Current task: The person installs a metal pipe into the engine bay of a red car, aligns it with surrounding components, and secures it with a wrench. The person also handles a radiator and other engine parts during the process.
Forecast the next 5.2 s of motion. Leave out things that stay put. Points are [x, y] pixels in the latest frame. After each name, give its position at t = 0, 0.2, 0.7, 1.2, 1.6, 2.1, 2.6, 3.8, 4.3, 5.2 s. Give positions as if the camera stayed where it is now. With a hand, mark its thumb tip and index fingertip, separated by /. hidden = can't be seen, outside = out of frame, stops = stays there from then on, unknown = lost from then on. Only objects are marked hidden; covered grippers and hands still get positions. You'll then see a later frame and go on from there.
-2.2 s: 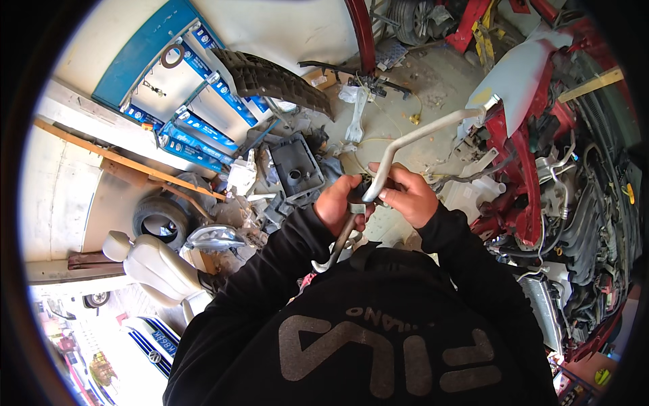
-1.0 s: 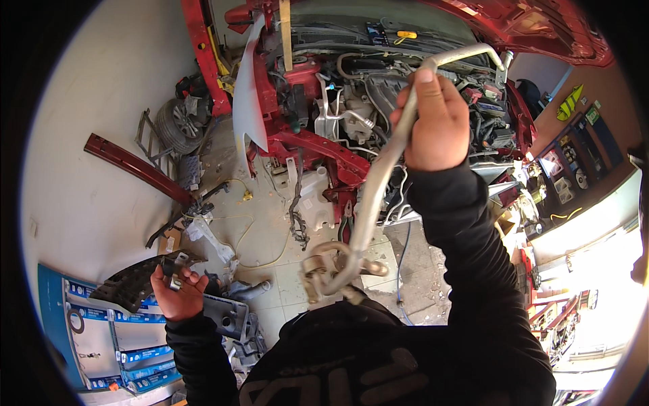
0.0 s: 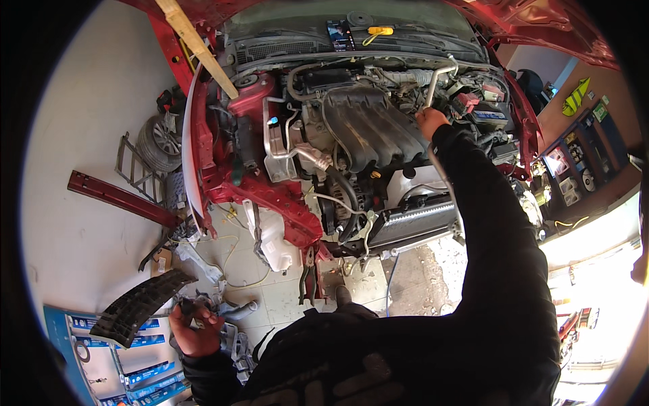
long bent aluminium pipe: [430, 150] [415, 151] [410, 159] [414, 147] [398, 144] [408, 145] [409, 144] [425, 139] stops
black rubber pipe bushing: [188, 306] [198, 290] [213, 273] [212, 272] [207, 278] [211, 265] [214, 265] [244, 159] [244, 139] [266, 92]
small metal clamp bracket: [197, 321] [208, 308] [223, 289] [222, 290] [218, 295] [221, 283] [223, 281] [268, 184] [288, 162] [293, 134]
left hand: [173, 306]/[194, 308] [183, 288]/[204, 287] [198, 269]/[218, 272] [196, 270]/[218, 269] [195, 276]/[214, 275] [196, 262]/[218, 263] [197, 260]/[219, 261] [243, 160]/[262, 167] [235, 134]/[245, 128] [265, 86]/[267, 83]
right hand: [414, 113]/[420, 117] [403, 113]/[409, 116] [403, 120]/[409, 125] [401, 105]/[408, 113] [387, 102]/[394, 109] [393, 110]/[400, 121] [406, 105]/[403, 124] [268, 195]/[266, 183] [296, 165]/[295, 162] [302, 129]/[298, 125]

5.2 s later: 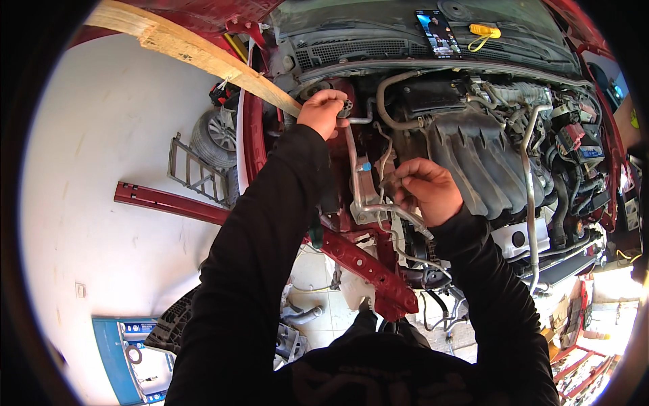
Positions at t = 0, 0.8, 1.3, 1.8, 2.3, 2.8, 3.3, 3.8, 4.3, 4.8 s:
black rubber pipe bushing: [345, 108] [371, 102] [371, 111] [372, 114] [370, 110] [369, 111] [367, 112] [367, 112] hidden hidden
small metal clamp bracket: [391, 185] [378, 192] [379, 191] [381, 187] [391, 161] [360, 102] [365, 97] [375, 102] stops
left hand: [342, 100]/[344, 96] [368, 108]/[374, 94] [358, 110]/[373, 97] [352, 109]/[368, 107] [356, 104]/[372, 100] [358, 113]/[360, 103] [358, 107]/[349, 101] [372, 103]/[363, 93] [375, 99]/[371, 91] [376, 98]/[372, 93]
right hand: [403, 178]/[398, 171] [389, 196]/[384, 190] [389, 195]/[385, 189] [391, 192]/[388, 184] [398, 158]/[395, 149] [368, 94]/[365, 86] [381, 145]/[383, 142] [361, 129]/[365, 131] [358, 125]/[363, 124] [364, 132]/[365, 131]

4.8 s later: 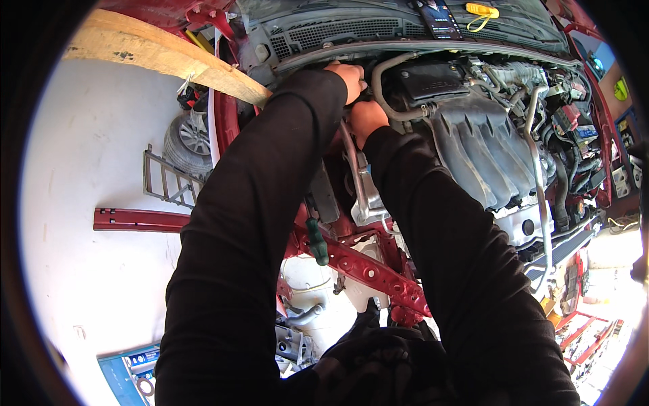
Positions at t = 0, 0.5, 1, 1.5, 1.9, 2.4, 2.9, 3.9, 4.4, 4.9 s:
left hand: [364, 85]/[359, 79] [360, 92]/[358, 82] [360, 90]/[358, 82] [357, 95]/[355, 88] [344, 103]/[356, 91] [339, 112]/[360, 96] [332, 115]/[354, 96] [336, 110]/[355, 97] stops
right hand: [352, 123]/[353, 121] [354, 122]/[355, 116] [353, 98]/[347, 104] [356, 113]/[353, 107] [360, 99]/[349, 100] [358, 101]/[355, 97] [357, 99]/[350, 99] [368, 88]/[357, 98] [361, 93]/[362, 88] [355, 103]/[361, 88]

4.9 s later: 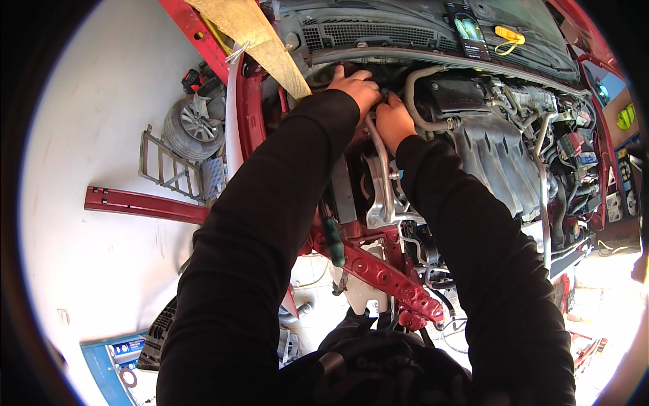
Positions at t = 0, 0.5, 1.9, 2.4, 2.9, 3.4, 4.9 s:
left hand: [359, 110]/[374, 100] [360, 113]/[373, 98] [376, 100]/[381, 92] [375, 99]/[377, 92] [378, 100]/[378, 90] [382, 101]/[377, 92] [387, 99]/[382, 90]
right hand: [377, 106]/[383, 92] [373, 120]/[387, 97] [385, 113]/[388, 98] [384, 109]/[391, 100] [374, 115]/[399, 81] [387, 117]/[407, 79] [390, 118]/[395, 110]

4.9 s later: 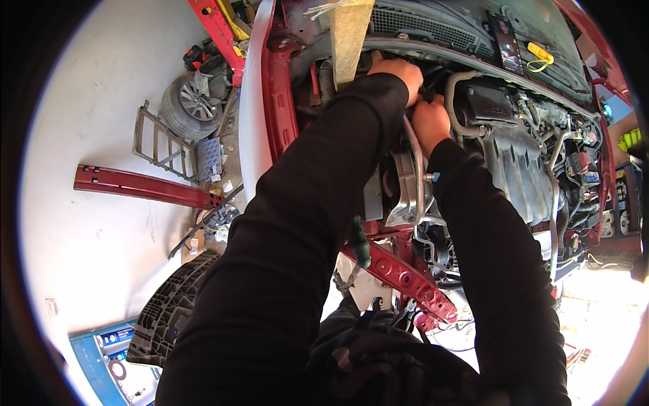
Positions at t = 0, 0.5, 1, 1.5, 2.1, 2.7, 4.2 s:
left hand: [415, 95]/[410, 85] [407, 95]/[412, 89] [413, 92]/[414, 86] [420, 83]/[426, 80] [430, 89]/[421, 86] [432, 88]/[418, 83] [407, 76]/[414, 76]
right hand: [413, 114]/[418, 106] [412, 100]/[418, 94] [416, 94]/[419, 91] [419, 91]/[421, 87] [415, 97]/[418, 90] [480, 184]/[469, 169] [403, 325]/[411, 322]

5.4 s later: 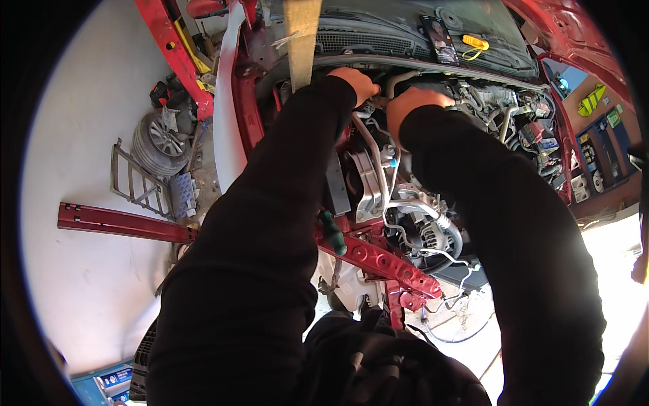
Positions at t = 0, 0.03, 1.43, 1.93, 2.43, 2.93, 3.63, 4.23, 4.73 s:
pliers with dark green handles: hidden hidden hidden hidden hidden [405, 113] [410, 148] [406, 144] [384, 128]
left hand: [362, 90]/[369, 90] [362, 90]/[369, 90] [365, 90]/[375, 85] [370, 92]/[369, 92] [366, 93]/[375, 84] [373, 85]/[368, 84] [354, 97]/[352, 93] [352, 91]/[345, 95] [347, 96]/[348, 93]
right hand: [407, 126]/[407, 114] [404, 126]/[405, 113] [408, 94]/[404, 87] [405, 95]/[400, 90] [406, 97]/[394, 86] [453, 132]/[449, 122] [408, 145]/[400, 153] [404, 139]/[399, 146] [389, 111]/[378, 128]

